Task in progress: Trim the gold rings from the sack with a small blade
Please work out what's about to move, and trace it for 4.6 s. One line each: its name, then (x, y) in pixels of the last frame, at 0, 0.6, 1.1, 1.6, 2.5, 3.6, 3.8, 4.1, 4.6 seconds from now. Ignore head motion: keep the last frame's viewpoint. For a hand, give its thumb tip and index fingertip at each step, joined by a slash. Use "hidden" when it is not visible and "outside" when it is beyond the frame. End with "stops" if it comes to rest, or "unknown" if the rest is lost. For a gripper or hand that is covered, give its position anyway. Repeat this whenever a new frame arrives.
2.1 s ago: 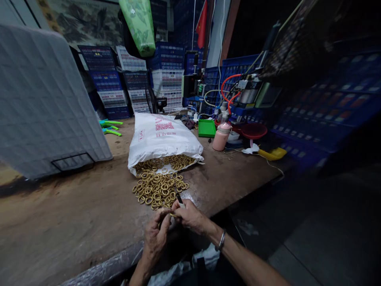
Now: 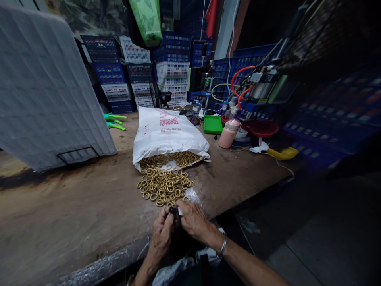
small blade with white-wrapped handle: (178, 211) (191, 195) (186, 202) (180, 208) (176, 212) (182, 192) (181, 190) (180, 195) (175, 201)
gold ring: hidden hidden (180, 205) (169, 209) (169, 212) hidden hidden hidden hidden
gold ring: hidden hidden hidden hidden hidden hidden hidden (174, 198) (165, 210)
handful of gold rings: hidden (165, 230) (165, 228) hidden hidden (162, 236) (157, 233) (159, 227) hidden
left hand: (174, 212)/(176, 216) (168, 209)/(172, 215) (167, 211)/(169, 213) (170, 213)/(171, 217) (170, 213)/(169, 219) (161, 215)/(164, 212) (158, 214)/(162, 215) (159, 210)/(161, 209) (165, 211)/(167, 215)
right hand: (186, 216)/(177, 211) (193, 198)/(189, 193) (189, 205)/(183, 201) (171, 207)/(174, 214) (179, 216)/(174, 217) (182, 195)/(180, 193) (183, 191)/(181, 191) (173, 194)/(175, 197) (167, 203)/(171, 209)

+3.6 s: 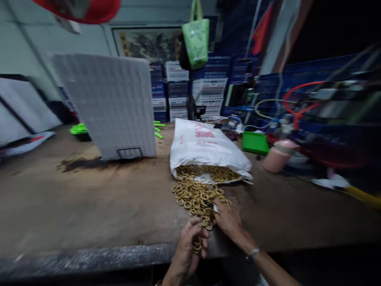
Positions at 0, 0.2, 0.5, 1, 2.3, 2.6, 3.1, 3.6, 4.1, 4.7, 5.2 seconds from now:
small blade with white-wrapped handle: (215, 207) (214, 206) (215, 210) (211, 214) (227, 230) (219, 238) (215, 241) (218, 231) (219, 210) (225, 221) (222, 229)
gold ring: hidden hidden (208, 211) (200, 219) (217, 235) (215, 235) (214, 241) (220, 249) hidden hidden hidden
gold ring: hidden hidden hidden hidden hidden hidden hidden hidden hidden (214, 223) (212, 233)
handful of gold rings: (197, 245) (192, 240) (194, 235) hidden hidden hidden hidden hidden (209, 262) (201, 241) hidden
left hand: (198, 224)/(199, 221) (194, 221)/(197, 224) (195, 218)/(196, 218) (201, 220)/(202, 226) (217, 236)/(214, 244) (214, 236)/(212, 243) (217, 239)/(213, 248) (221, 246)/(218, 259) (214, 242)/(212, 237) (212, 234)/(209, 226) (217, 238)/(216, 242)
right hand: (215, 211)/(212, 208) (216, 207)/(213, 206) (207, 207)/(208, 210) (202, 214)/(205, 221) (220, 224)/(218, 235) (221, 243)/(214, 239) (224, 248)/(213, 239) (227, 238)/(218, 230) (225, 214)/(220, 210) (220, 224)/(218, 224) (214, 229)/(216, 237)

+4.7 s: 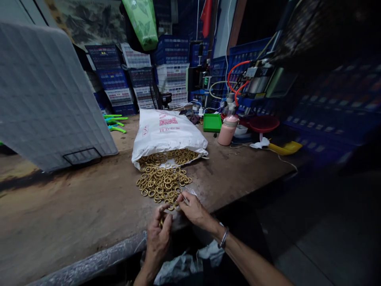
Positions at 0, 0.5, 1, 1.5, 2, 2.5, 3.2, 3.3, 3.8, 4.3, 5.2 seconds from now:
small blade with white-wrapped handle: (185, 199) (182, 206) (183, 207) (177, 217) (180, 208) (179, 191) (181, 200) (181, 200) (179, 210) (177, 215) (182, 203)
gold ring: (176, 203) (172, 213) (174, 215) (172, 218) (175, 224) hidden hidden hidden hidden hidden hidden
gold ring: hidden hidden hidden hidden hidden hidden (171, 213) (172, 214) (171, 215) (170, 215) (182, 235)
handful of gold rings: (161, 224) hidden hidden hidden hidden (163, 242) (161, 225) (161, 226) hidden hidden hidden
left hand: (171, 214)/(170, 207) (175, 216)/(175, 220) (171, 216)/(171, 222) (170, 216)/(170, 221) (173, 223)/(174, 235) (168, 219)/(171, 217) (171, 215)/(171, 208) (173, 217)/(174, 212) (171, 215)/(172, 223) (170, 216)/(170, 221) (180, 235)/(179, 245)
right hand: (181, 202)/(179, 203) (174, 209)/(177, 215) (179, 209)/(178, 215) (184, 223)/(175, 218) (188, 212)/(181, 208) (182, 193)/(180, 188) (175, 210)/(176, 211) (175, 210)/(175, 212) (171, 210)/(175, 218) (181, 221)/(174, 218) (186, 208)/(181, 205)

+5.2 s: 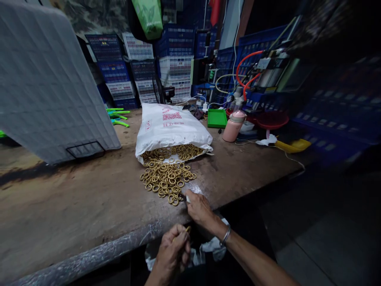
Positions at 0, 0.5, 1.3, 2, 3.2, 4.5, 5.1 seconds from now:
small blade with white-wrapped handle: (186, 198) (182, 194) (184, 209) (184, 206) (182, 183) (188, 189) (181, 194)
gold ring: hidden hidden (176, 212) (176, 212) (169, 218) hidden hidden
left hand: (186, 230)/(184, 240) (179, 235)/(176, 227) (174, 210)/(174, 218) (174, 213)/(176, 222) (170, 215)/(172, 214) (177, 200)/(179, 203) (171, 202)/(172, 208)
right hand: (190, 203)/(185, 200) (185, 196)/(181, 192) (179, 211)/(178, 210) (178, 205)/(177, 209) (184, 186)/(183, 182) (179, 193)/(180, 200) (173, 196)/(175, 202)

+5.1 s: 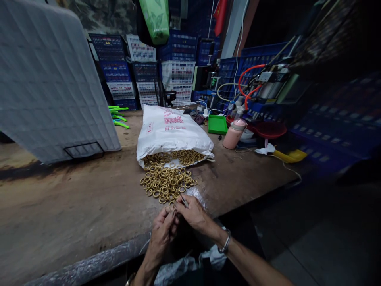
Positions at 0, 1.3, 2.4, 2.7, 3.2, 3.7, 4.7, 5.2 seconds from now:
small blade with white-wrapped handle: (184, 201) (183, 190) (184, 196) (180, 202) (179, 209) (176, 212) (186, 193) (187, 196)
handful of gold rings: hidden (167, 232) hidden hidden hidden hidden (162, 226) hidden
left hand: (175, 210)/(175, 215) (171, 212)/(174, 218) (175, 212)/(176, 212) (171, 209)/(172, 220) (170, 211)/(170, 218) (171, 215)/(171, 224) (165, 209)/(165, 213) (174, 203)/(174, 205)
right hand: (176, 203)/(177, 209) (186, 191)/(184, 187) (175, 204)/(177, 209) (172, 205)/(174, 210) (178, 211)/(175, 214) (184, 214)/(176, 209) (182, 194)/(181, 197) (176, 199)/(177, 207)

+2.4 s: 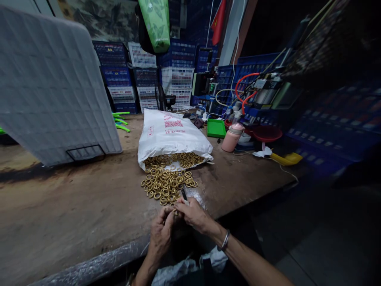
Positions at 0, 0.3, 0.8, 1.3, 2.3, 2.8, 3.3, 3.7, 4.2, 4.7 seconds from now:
small blade with white-wrapped handle: (185, 197) (181, 203) (180, 210) (177, 213) (186, 195) (188, 197) (181, 203) (182, 202) (178, 211) (178, 210)
left hand: (176, 212)/(177, 212) (173, 209)/(174, 221) (171, 211)/(171, 218) (172, 215)/(173, 224) (167, 210)/(166, 214) (175, 204)/(175, 206) (175, 211)/(175, 210) (172, 209)/(173, 216) (171, 209)/(170, 214) (170, 210)/(170, 217)
right hand: (176, 205)/(178, 209) (173, 206)/(175, 211) (179, 212)/(176, 215) (185, 215)/(177, 211) (183, 196)/(181, 198) (177, 200)/(178, 208) (172, 202)/(175, 210) (173, 201)/(175, 212) (182, 213)/(176, 214) (184, 214)/(176, 212)

